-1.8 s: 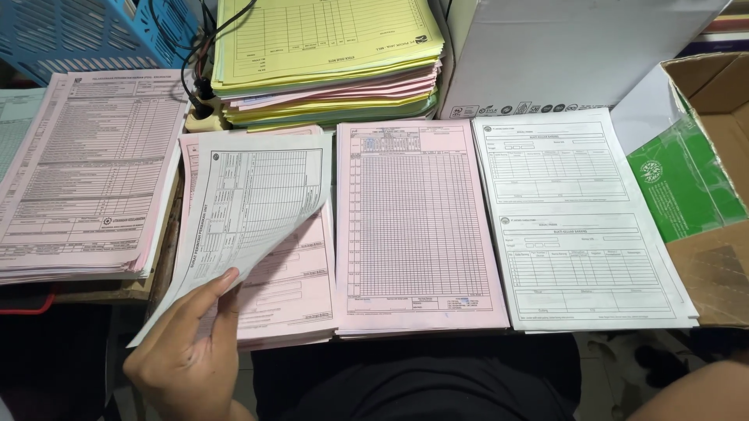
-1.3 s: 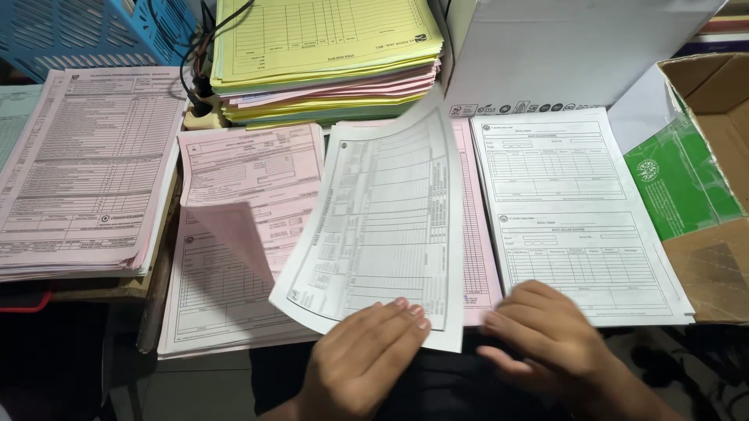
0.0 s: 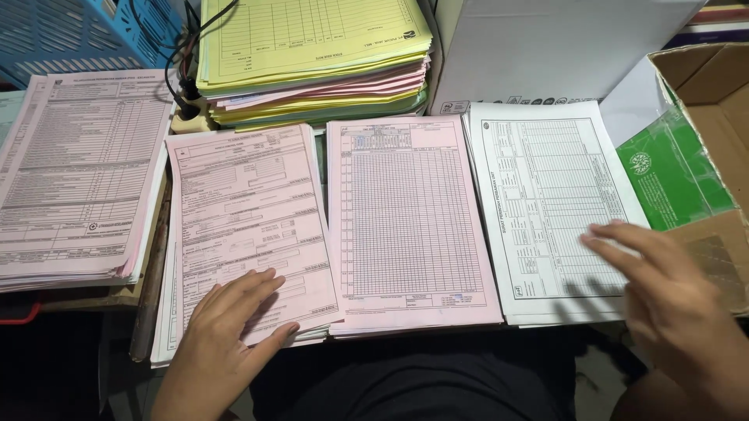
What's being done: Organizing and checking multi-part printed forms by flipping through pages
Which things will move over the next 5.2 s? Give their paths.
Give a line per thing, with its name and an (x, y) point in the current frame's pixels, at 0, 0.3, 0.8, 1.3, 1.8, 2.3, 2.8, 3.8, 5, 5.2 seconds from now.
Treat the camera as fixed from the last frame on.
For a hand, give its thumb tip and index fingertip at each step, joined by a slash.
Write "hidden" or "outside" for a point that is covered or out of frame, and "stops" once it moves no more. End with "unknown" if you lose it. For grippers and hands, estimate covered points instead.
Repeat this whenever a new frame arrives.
pink form with sectioned fields: (252, 232) (254, 234) (251, 236) (251, 234) (247, 226) (364, 230) (404, 231) (407, 226) stops
left hand: (293, 330)/(283, 281) (283, 358)/(276, 299) (272, 346)/(273, 310) (270, 341)/(274, 312) (244, 315)/(248, 293) (400, 345)/(410, 331) (419, 337)/(435, 324) (424, 328)/(436, 305) (436, 352)/(438, 308) (434, 360)/(439, 322)
right hand: (631, 274)/(588, 237) (576, 283)/(536, 261) (578, 267)/(540, 250) (602, 248)/(564, 233) (603, 248)/(568, 233) (579, 257)/(549, 242) (576, 258)/(548, 245) (568, 252)/(539, 241) (565, 244)/(540, 238) (566, 246)/(543, 238)

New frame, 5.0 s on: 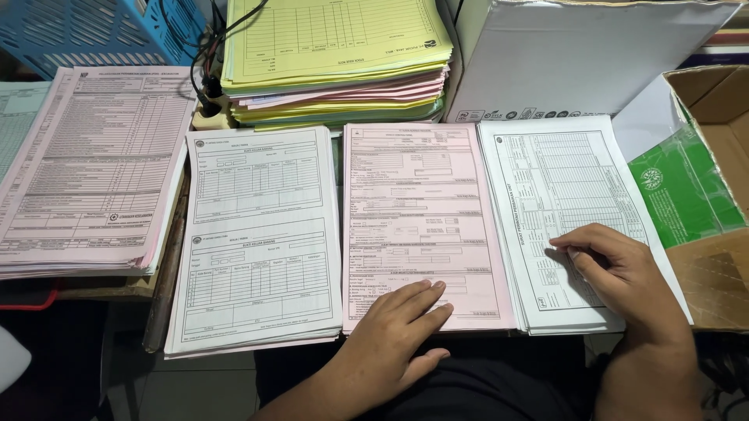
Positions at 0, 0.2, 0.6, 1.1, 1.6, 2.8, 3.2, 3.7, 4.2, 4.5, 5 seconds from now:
white two-section form with round logos: (258, 236) (258, 236) (258, 236) (260, 233) (258, 232) (466, 230) (598, 218) (596, 206) (572, 219) stops
left hand: (447, 355)/(451, 312) (447, 363)/(453, 325) (314, 350)/(313, 284) (287, 354)/(291, 309) (267, 328)/(274, 315) (468, 369)/(465, 358) (333, 323)/(326, 304) (320, 316)/(316, 289) (315, 312)/(311, 286) (316, 313)/(313, 285) (300, 344)/(295, 291)
right hand: (577, 254)/(552, 247) (578, 256)/(555, 247) (581, 260)/(558, 249) (583, 268)/(558, 253) (586, 265)/(562, 248) (518, 333)/(493, 285) (629, 283)/(619, 240) (633, 288)/(623, 209) (641, 259)/(655, 208) (546, 279)/(524, 241) (544, 287)/(528, 282)

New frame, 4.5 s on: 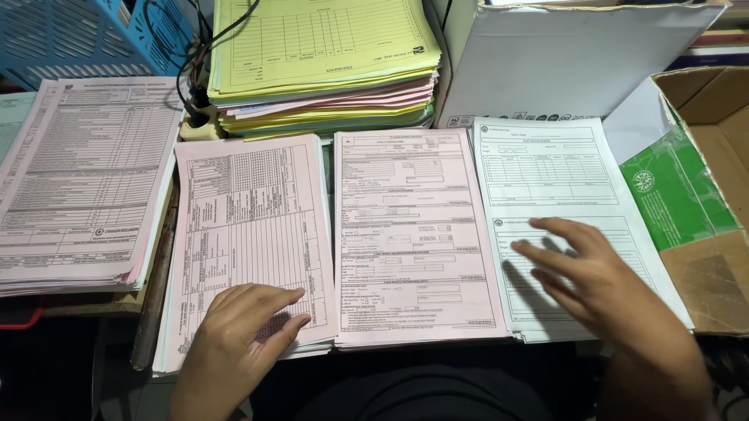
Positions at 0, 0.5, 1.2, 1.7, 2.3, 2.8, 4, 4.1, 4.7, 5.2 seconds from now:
pink landscape form with ruled table: (249, 243) (249, 243) (245, 241) (223, 234) (403, 239) (406, 234) (414, 230) stops
left hand: (307, 323)/(303, 295) (292, 355)/(285, 302) (256, 336)/(254, 299) (228, 307)/(225, 303) (439, 354)/(448, 344) (437, 364)/(438, 345) (387, 345)/(348, 259) (381, 347)/(346, 261) (377, 348)/(347, 266) (376, 352)/(348, 270)
right hand: (539, 282)/(516, 244) (538, 290)/(522, 285) (552, 276)/(538, 260) (555, 271)/(541, 253) (468, 345)/(451, 320) (456, 344)/(440, 329) (459, 356)/(442, 304) (461, 349)/(445, 302) (466, 345)/(449, 310) (471, 342)/(456, 292)

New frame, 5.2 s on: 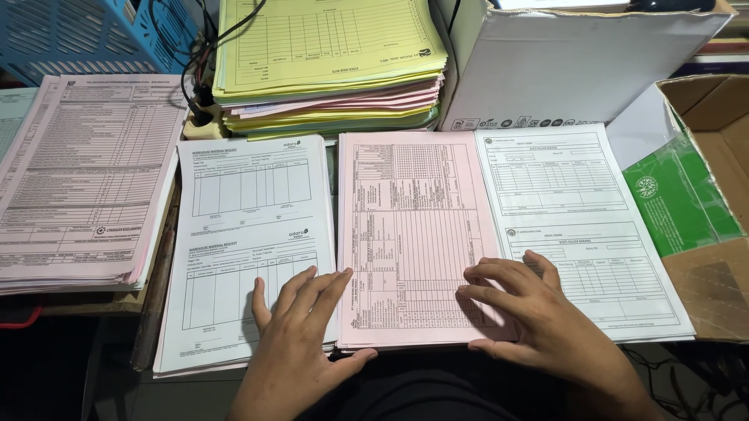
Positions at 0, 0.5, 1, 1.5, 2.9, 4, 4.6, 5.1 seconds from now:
white warehouse material request form: (250, 246) (250, 246) (249, 247) (254, 248) (566, 229) stops
blue-stained pink request form: hidden hidden hidden (182, 180) (182, 180) (248, 245) (388, 245) (415, 235)
left hand: (376, 355)/(349, 273) (314, 359)/(312, 293) (286, 343)/(292, 320) (297, 329)/(287, 311) (329, 329)/(327, 302) (270, 349)/(271, 342) (442, 353)/(446, 351) (458, 333)/(467, 326)
right hand: (472, 347)/(458, 297) (468, 348)/(456, 298) (467, 349)/(454, 298) (479, 352)/(462, 298) (646, 278)/(644, 260) (562, 285)/(555, 260) (569, 285)/(557, 261) (571, 285)/(556, 259)

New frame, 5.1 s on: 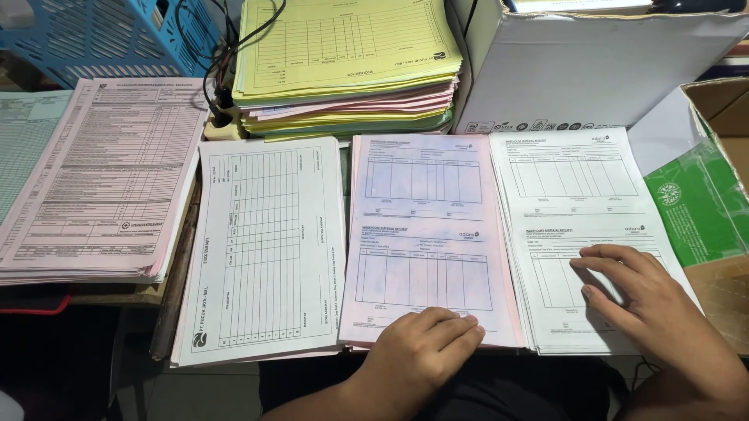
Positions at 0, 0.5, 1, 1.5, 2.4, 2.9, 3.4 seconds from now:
white landscape form with simple grid: (264, 246) (264, 246) (264, 246) (264, 246) (264, 246) (265, 242) (273, 228)
left hand: (469, 337)/(478, 330) (470, 367)/(486, 359) (465, 359)/(465, 308) (466, 351)/(447, 306) (282, 367)/(285, 311) (260, 341)/(260, 300) (297, 309)/(288, 299)
right hand: (588, 293)/(573, 265) (586, 295)/(574, 267) (586, 296)/(575, 268) (587, 294)/(579, 265) (584, 281)/(573, 269) (588, 285)/(579, 264) (571, 329)/(550, 307)

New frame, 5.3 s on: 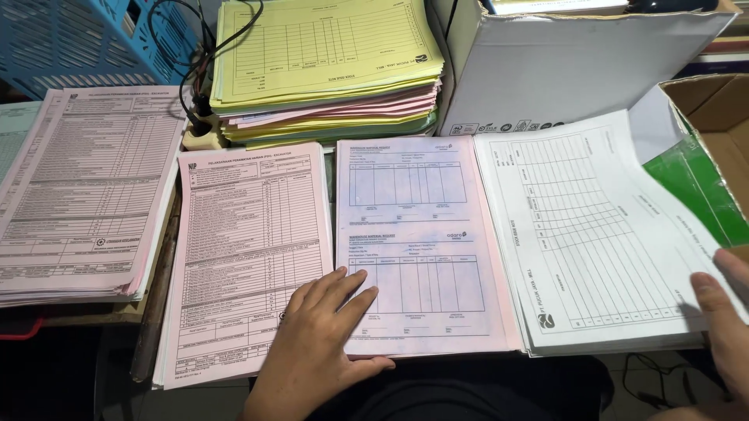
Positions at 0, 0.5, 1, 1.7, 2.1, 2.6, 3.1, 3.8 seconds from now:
left hand: (394, 368)/(375, 293) (384, 322)/(326, 254) (387, 353)/(363, 276) (383, 355)/(358, 273) (395, 356)/(350, 263) (399, 340)/(358, 258) (387, 331)/(354, 262) (396, 331)/(359, 264)

